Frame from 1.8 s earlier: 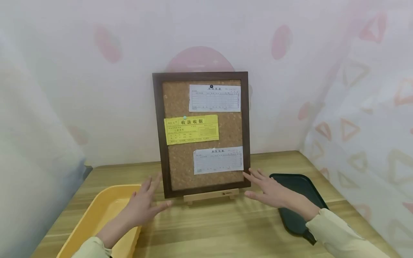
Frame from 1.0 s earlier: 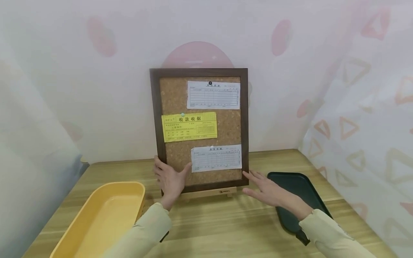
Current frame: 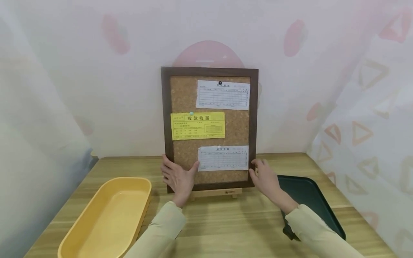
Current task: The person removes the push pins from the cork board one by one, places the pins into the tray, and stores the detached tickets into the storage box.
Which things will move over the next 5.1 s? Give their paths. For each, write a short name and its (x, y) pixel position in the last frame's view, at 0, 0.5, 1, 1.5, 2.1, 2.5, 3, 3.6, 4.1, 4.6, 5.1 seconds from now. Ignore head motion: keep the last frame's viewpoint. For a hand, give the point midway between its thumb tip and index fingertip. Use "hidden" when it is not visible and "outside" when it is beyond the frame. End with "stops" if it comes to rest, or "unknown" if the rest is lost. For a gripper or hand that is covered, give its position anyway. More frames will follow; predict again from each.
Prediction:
right hand: (243, 166) (237, 161) (227, 158) (213, 151) (212, 148) (212, 147) stops

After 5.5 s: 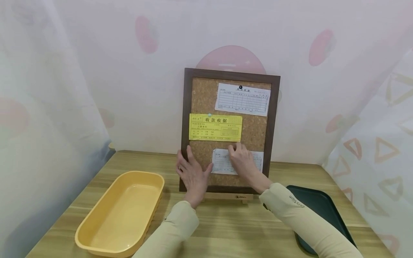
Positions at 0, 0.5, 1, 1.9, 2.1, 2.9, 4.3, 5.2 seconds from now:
white paper ticket: (227, 163) (227, 163) (227, 163) (229, 163) (229, 164) (233, 167) (231, 163) (133, 183)
left hand: (194, 154) (200, 154) (208, 151) (213, 151) (211, 152) (213, 159) (203, 169) (109, 192)
right hand: (224, 149) (225, 149) (224, 150) (225, 154) (226, 154) (231, 155) (288, 191) (290, 199)

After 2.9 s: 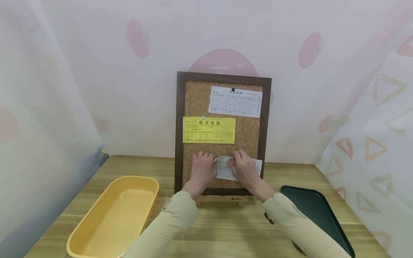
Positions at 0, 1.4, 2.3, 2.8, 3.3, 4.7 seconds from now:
white paper ticket: (227, 169) (225, 165) (127, 188) (124, 217) (129, 219) (139, 223)
left hand: (207, 161) (197, 172) (102, 198) (99, 221) (106, 225) (176, 121)
right hand: (225, 157) (282, 191) (285, 199) (285, 201) (284, 201) (266, 190)

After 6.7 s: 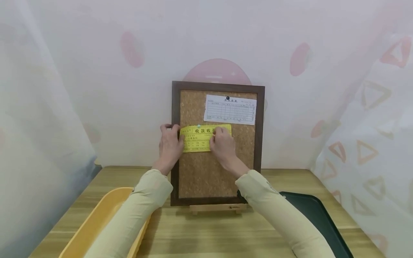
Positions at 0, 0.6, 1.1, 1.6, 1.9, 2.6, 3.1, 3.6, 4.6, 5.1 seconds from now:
yellow paper ticket: (205, 138) (197, 142) stops
right hand: (206, 135) (192, 124) stops

